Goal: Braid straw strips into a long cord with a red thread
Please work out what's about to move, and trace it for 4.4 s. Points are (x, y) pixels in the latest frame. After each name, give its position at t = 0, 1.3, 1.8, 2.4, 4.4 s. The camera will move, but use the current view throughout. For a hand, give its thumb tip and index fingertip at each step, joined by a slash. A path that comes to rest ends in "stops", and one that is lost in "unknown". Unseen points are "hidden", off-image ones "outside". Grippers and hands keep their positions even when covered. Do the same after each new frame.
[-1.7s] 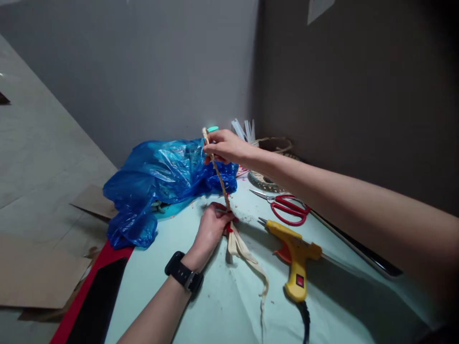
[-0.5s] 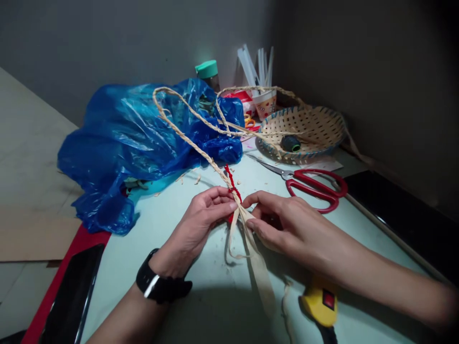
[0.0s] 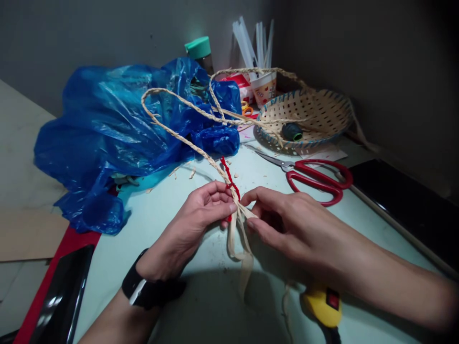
left hand: (241, 204)/(238, 193) (231, 221)/(230, 198) (227, 213)/(227, 204) (227, 204)/(227, 208) (228, 205)/(233, 216)
right hand: (249, 219)/(246, 218) (230, 215)/(240, 229) (233, 218)/(239, 231) (233, 229)/(233, 232) unknown

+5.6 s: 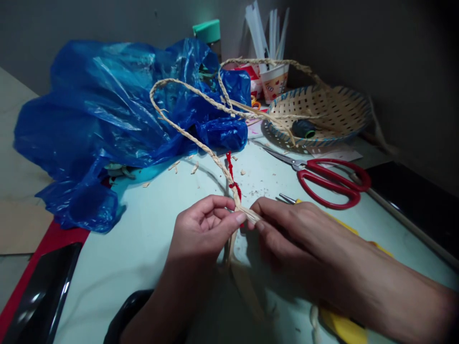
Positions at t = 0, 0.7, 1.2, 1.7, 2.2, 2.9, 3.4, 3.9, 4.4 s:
left hand: (255, 210)/(238, 208) (251, 216)/(242, 210) (246, 215)/(245, 213) (242, 207)/(236, 212) (255, 219)/(243, 214) (250, 212)/(235, 219) (248, 221)/(242, 226) (259, 248)/(266, 259) (250, 211)/(252, 219)
right hand: (260, 223)/(265, 239) (249, 214)/(264, 232) (246, 210)/(252, 227) (251, 221)/(254, 231) (237, 203)/(252, 222) (243, 212)/(258, 233) (245, 209)/(253, 224) (244, 210)/(239, 231) (248, 213)/(250, 239)

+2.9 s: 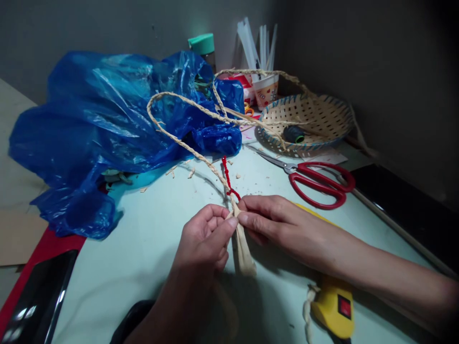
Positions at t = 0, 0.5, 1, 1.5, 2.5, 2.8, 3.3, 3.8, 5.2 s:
left hand: (244, 214)/(230, 221) (243, 223)/(237, 228) (254, 248)/(261, 258) (244, 213)/(246, 221) (240, 213)/(238, 211) unknown
right hand: (238, 214)/(253, 234) (240, 212)/(248, 226) (239, 212)/(235, 233) (243, 215)/(245, 240) (252, 223)/(260, 235) (254, 250)/(251, 264) (238, 222)/(237, 219) (231, 219)/(243, 240) (240, 230)/(233, 249)

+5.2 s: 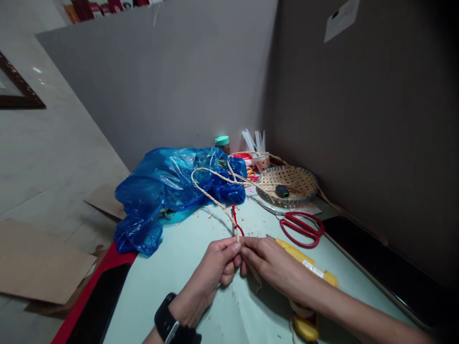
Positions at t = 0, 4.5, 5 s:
left hand: (247, 241)/(245, 254) (238, 255)/(238, 260) (242, 254)/(239, 259)

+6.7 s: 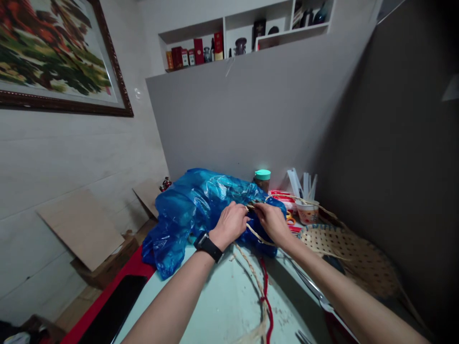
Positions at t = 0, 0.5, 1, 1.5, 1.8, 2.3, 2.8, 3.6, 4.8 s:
wide dried straw husk: hidden hidden (250, 210) (251, 206) (252, 207) (269, 202) (302, 206) (279, 260) (318, 281)
left hand: (248, 218)/(248, 222) (244, 219)/(247, 206) (243, 218)/(247, 199) (247, 211)/(248, 194) (248, 211)/(243, 190) (245, 209)/(241, 190) (258, 223)/(260, 221) (300, 293)/(292, 272) (282, 282)/(285, 284)
right hand: (252, 213)/(253, 209) (251, 209)/(254, 205) (250, 208)/(252, 206) (251, 208)/(253, 205) (252, 207)/(256, 208) (291, 206)/(289, 210) (346, 231)/(350, 246) (293, 289)/(299, 311) (315, 280)/(322, 313)

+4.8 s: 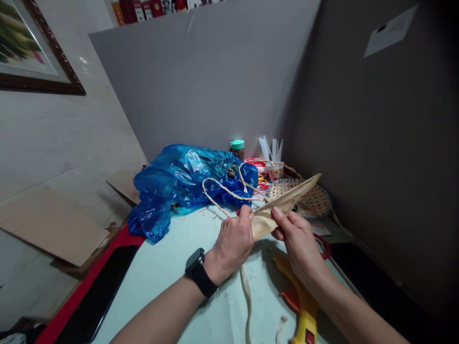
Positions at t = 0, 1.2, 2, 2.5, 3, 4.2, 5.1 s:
wide dried straw husk: (276, 209) (256, 233) (254, 236) (311, 222) (265, 237) (248, 232) (215, 211)
narrow straw strip: hidden hidden hidden (198, 196) (244, 235) (239, 198) (204, 193)
left hand: (251, 217)/(254, 220) (259, 223)/(255, 228) (248, 226)/(248, 226) (202, 191)/(199, 188) (272, 222)/(267, 215) (254, 226)/(250, 222) (219, 190)/(213, 197)
right hand: (273, 208)/(278, 229) (257, 218)/(254, 221) (253, 224)/(253, 231) (301, 194)/(300, 205) (265, 210)/(262, 212) (252, 227)/(256, 225) (353, 183)/(342, 193)

